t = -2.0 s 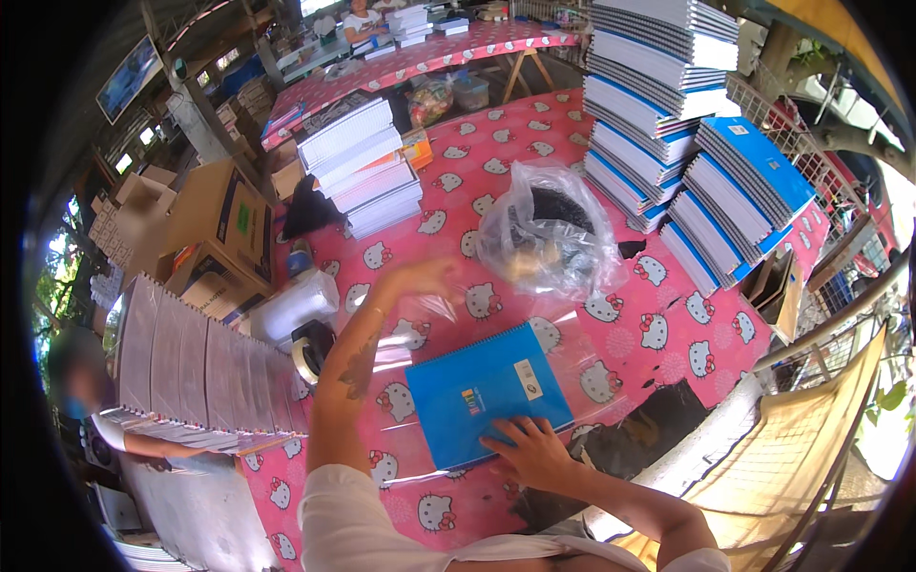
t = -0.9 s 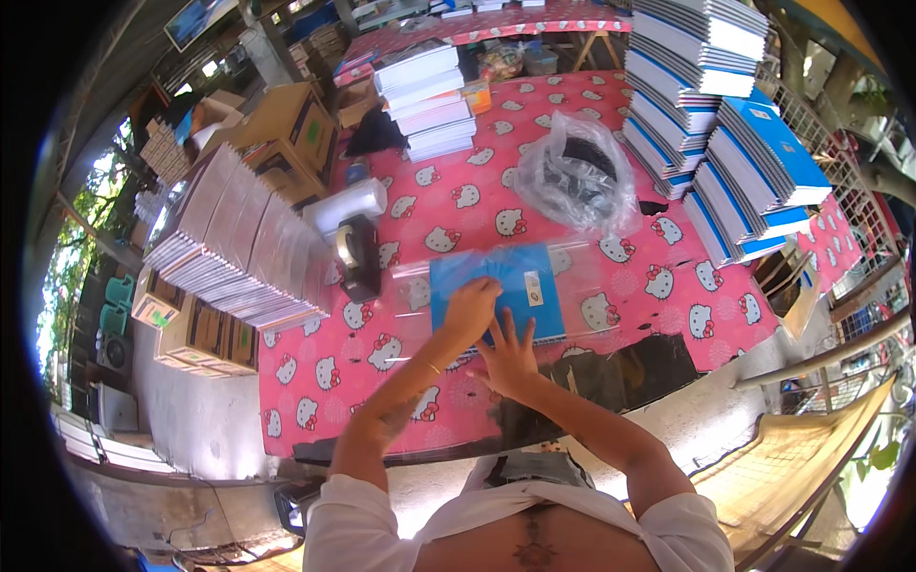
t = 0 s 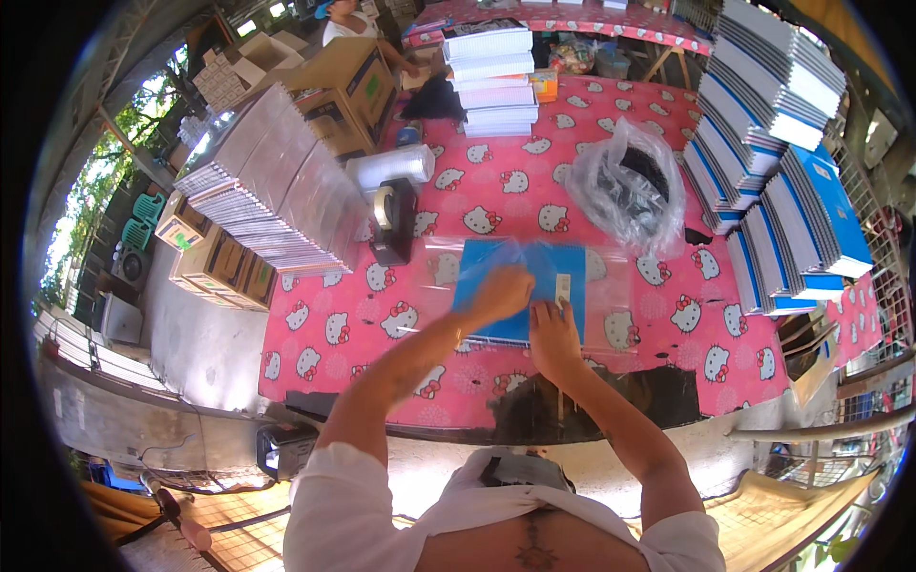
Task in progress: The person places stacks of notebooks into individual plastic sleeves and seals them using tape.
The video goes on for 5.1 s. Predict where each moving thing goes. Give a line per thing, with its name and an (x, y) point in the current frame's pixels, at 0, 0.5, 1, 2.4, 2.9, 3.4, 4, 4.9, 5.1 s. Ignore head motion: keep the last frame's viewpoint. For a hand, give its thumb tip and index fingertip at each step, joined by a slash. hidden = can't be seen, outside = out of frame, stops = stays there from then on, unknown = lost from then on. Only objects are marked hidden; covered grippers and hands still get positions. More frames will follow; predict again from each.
stack of blue and purple spiral notebooks: (521, 292) (516, 291) (508, 292) (520, 293) (507, 304) stops
clear plastic wrapping sheet: (525, 292) (521, 291) (511, 292) (520, 292) (508, 320) (509, 314) stops
left hand: (525, 279)/(530, 267) (394, 271)/(392, 263) (382, 265)/(383, 262) (498, 331)/(493, 329) (464, 381)/(452, 346) (481, 403)/(482, 372) (461, 358)/(452, 342) (505, 380)/(508, 367) (506, 367)/(507, 360)
right hand: (530, 346)/(537, 309) (531, 354)/(539, 309) (535, 354)/(540, 309) (554, 262)/(556, 257) (554, 395)/(567, 357) (521, 402)/(529, 377) (558, 361)/(572, 349) (530, 393)/(534, 366) (514, 368)/(517, 350)

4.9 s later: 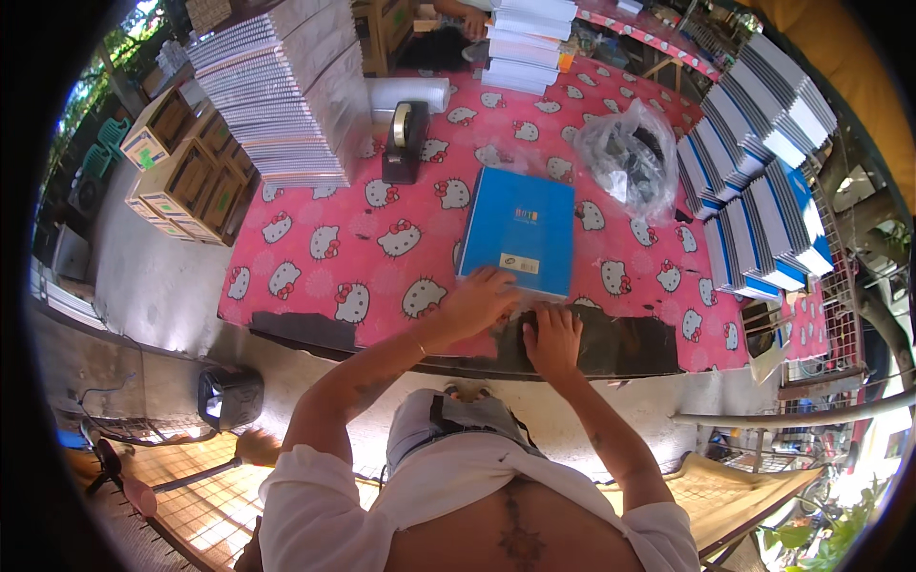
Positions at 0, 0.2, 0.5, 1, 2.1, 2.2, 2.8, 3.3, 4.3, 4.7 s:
stack of blue and purple spiral notebooks: (520, 233) (520, 233) (524, 227) (524, 235) (521, 228) (521, 227) (521, 233) (492, 204) (502, 201) (494, 202)
clear plastic wrapping sheet: (520, 239) (524, 234) (524, 226) (524, 232) (522, 223) (522, 222) (525, 224) (493, 182) (505, 183) (496, 182)
left hand: (510, 308)/(515, 295) (513, 294)/(515, 288) (514, 276)/(514, 269) (430, 176)/(403, 155) (519, 270)/(513, 255) (516, 272)/(510, 255) (492, 176)/(478, 173) (475, 266)/(433, 222) (399, 164)/(399, 168) (396, 178)/(398, 180)
right hand: (531, 326)/(540, 298) (523, 296)/(530, 277) (521, 286)/(525, 271) (528, 282)/(578, 246) (523, 281)/(569, 242) (522, 281)/(568, 242) (569, 221)/(584, 209) (495, 237)/(526, 199) (517, 207)/(525, 161) (469, 181)/(482, 136)

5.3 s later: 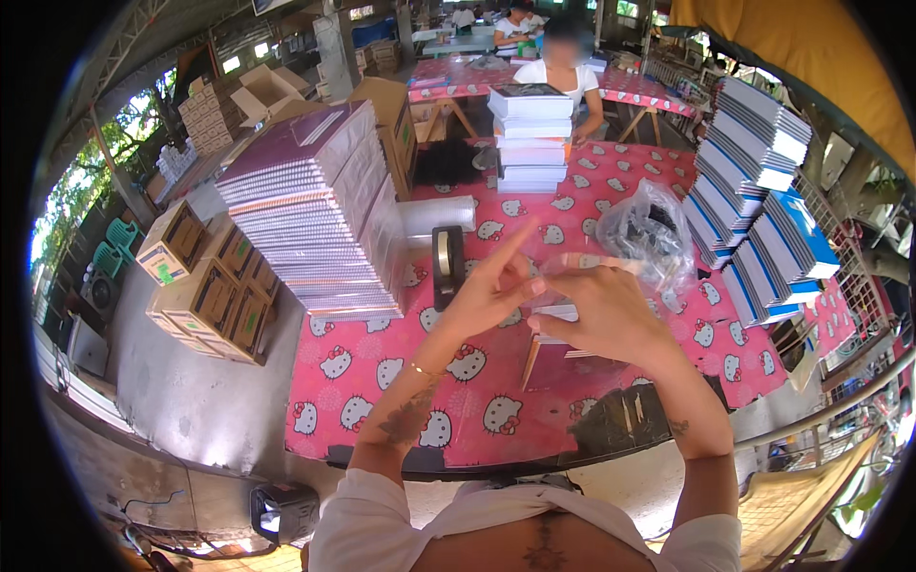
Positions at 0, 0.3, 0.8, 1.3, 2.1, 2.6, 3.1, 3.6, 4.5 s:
left hand: (538, 279)/(547, 264) (552, 282)/(556, 276) (587, 302)/(590, 295) (592, 308)/(589, 243) (548, 313)/(553, 289) (558, 348)/(563, 314) (554, 324)/(551, 282) (508, 250)/(509, 249) (575, 272)/(565, 262)
right hand: (537, 326)/(546, 289) (611, 368)/(612, 346) (624, 381)/(613, 333) (615, 366)/(598, 326) (611, 299)/(587, 263) (621, 360)/(608, 312) (607, 317)/(610, 286) (608, 305)/(597, 291) (611, 305)/(606, 289)

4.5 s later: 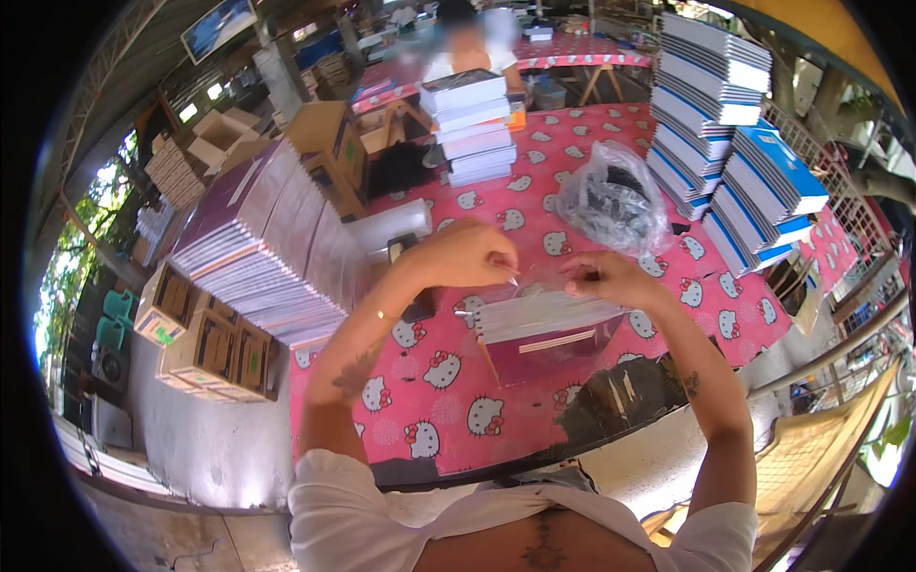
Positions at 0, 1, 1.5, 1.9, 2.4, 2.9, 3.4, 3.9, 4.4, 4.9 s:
stack of blue and purple spiral notebooks: (550, 335) (471, 307) (207, 174) (225, 175) (222, 185) stops
clear plastic wrapping sheet: (550, 332) (470, 304) (207, 174) (225, 175) (222, 185) stops
stack of blue spiral notebooks: (780, 169) (780, 169) (780, 169) (780, 169) (780, 169) (778, 172) (730, 243) (546, 358) (551, 359) (559, 364)
left hand: (516, 267)/(507, 256) (429, 370)/(398, 339) (174, 185)/(152, 198) (192, 189)/(171, 230) (226, 208)/(205, 213) (738, 179)/(711, 178) (721, 216)/(705, 207) (507, 393)/(495, 357) (562, 362)/(501, 281) (558, 391)/(537, 329)
right hand: (568, 291)/(563, 274) (588, 264)/(580, 202) unknown

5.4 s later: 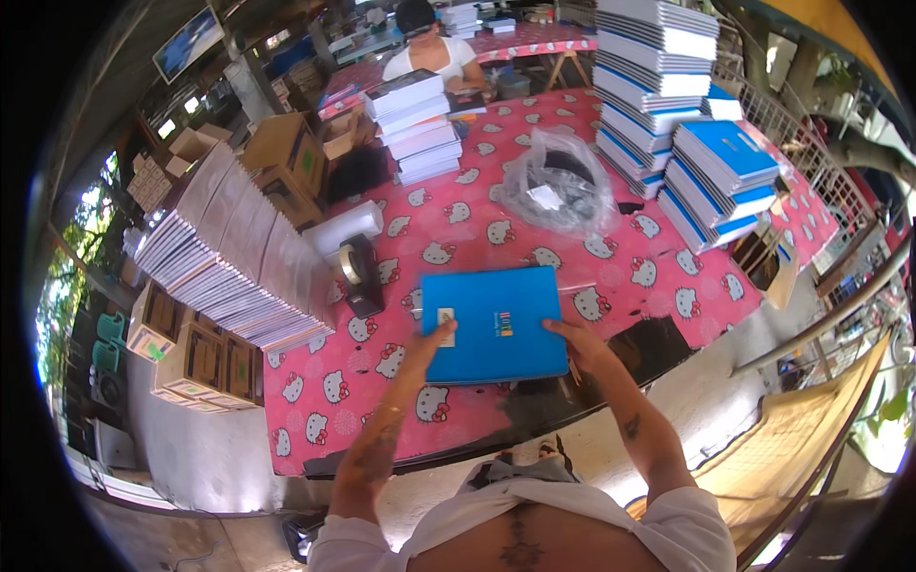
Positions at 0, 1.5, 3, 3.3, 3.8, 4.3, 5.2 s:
stack of blue spiral notebooks: (494, 325) (503, 293) stops
clear plastic wrapping sheet: (504, 317) (511, 298) (503, 300) (515, 298) (510, 300) (507, 302) (504, 304)
left hand: (451, 322)/(448, 323) (413, 276)/(409, 281) (487, 317)/(493, 304) (497, 316)/(500, 303) (458, 332)/(450, 311) (362, 304)/(365, 305) (500, 322)/(478, 330)
right hand: (548, 323)/(542, 320) (484, 368)/(483, 329) (530, 301)/(541, 271) (608, 260)/(607, 247) (519, 350)/(520, 311) (524, 347)/(523, 311) (514, 332)/(513, 303)

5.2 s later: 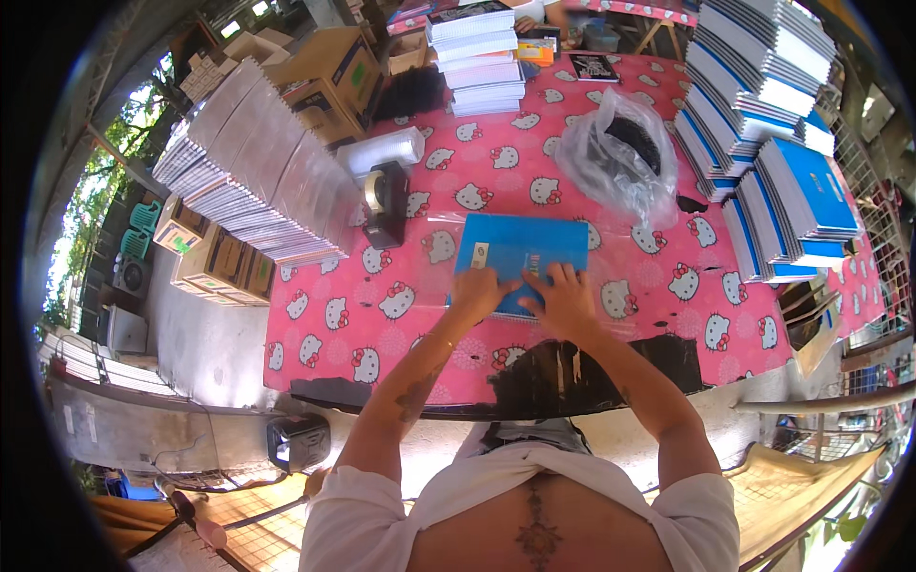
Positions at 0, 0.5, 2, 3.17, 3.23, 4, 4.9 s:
left hand: (515, 287)/(490, 289) (494, 297)/(486, 287) (462, 311)/(457, 305) (506, 332)/(511, 324) (506, 329)/(509, 322) (499, 271)/(478, 235) (507, 304)/(501, 294)
right hand: (524, 304)/(532, 273) (555, 253)/(555, 245) (566, 317)/(582, 300) (533, 353)/(539, 331) (530, 346)/(538, 325) (538, 308)/(587, 267) (536, 308)/(583, 264)

